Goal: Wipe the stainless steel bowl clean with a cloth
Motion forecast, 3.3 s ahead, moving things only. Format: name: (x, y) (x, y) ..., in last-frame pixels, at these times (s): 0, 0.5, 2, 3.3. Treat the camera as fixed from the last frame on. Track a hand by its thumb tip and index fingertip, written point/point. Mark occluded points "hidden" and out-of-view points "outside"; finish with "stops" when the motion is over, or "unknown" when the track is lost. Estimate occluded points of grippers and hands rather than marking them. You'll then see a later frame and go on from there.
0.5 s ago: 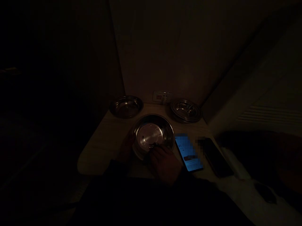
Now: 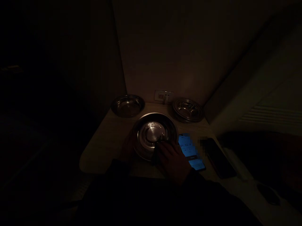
dark cloth: (159, 153) (141, 149) (143, 140) (143, 139)
right hand: (155, 162)/(154, 151) (137, 164)/(137, 148) (142, 149)/(140, 136) (141, 149)/(139, 137)

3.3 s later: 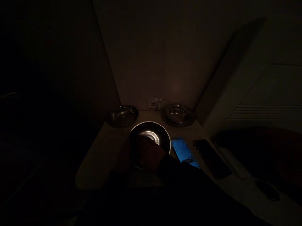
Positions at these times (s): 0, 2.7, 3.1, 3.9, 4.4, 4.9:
dark cloth: (139, 148) (142, 157) (148, 159) (140, 159) (149, 163) (147, 162)
right hand: (137, 158)/(134, 146) (139, 168)/(136, 156) (146, 174)/(142, 161) (138, 173)/(136, 156) (149, 174)/(145, 164) (148, 171)/(143, 163)

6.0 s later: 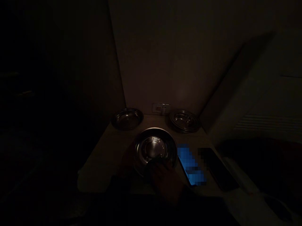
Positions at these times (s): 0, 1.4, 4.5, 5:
dark cloth: (151, 168) (142, 162) (152, 171) (153, 170)
right hand: (152, 172)/(147, 169) (137, 182)/(137, 160) (150, 182)/(147, 170) (148, 180)/(146, 169)

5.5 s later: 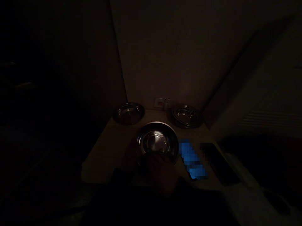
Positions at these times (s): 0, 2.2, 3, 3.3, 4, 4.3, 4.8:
dark cloth: (148, 161) (146, 147) (143, 143) (144, 149) (145, 147) (145, 134) (142, 143)
right hand: (145, 172)/(143, 160) (143, 154)/(141, 146) (141, 150)/(140, 139) (142, 155)/(141, 145) (145, 152)/(142, 144) (145, 138)/(144, 129) (142, 149)/(137, 140)

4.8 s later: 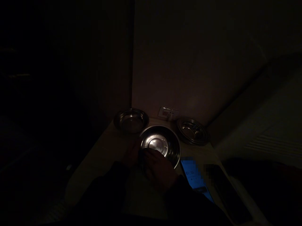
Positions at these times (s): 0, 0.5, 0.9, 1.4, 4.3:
dark cloth: (144, 158) (157, 148) (148, 154) (145, 152) (141, 169)
right hand: (144, 166)/(139, 154) (160, 152)/(157, 140) (153, 163)/(145, 151) (144, 160)/(141, 147) (143, 177)/(140, 162)

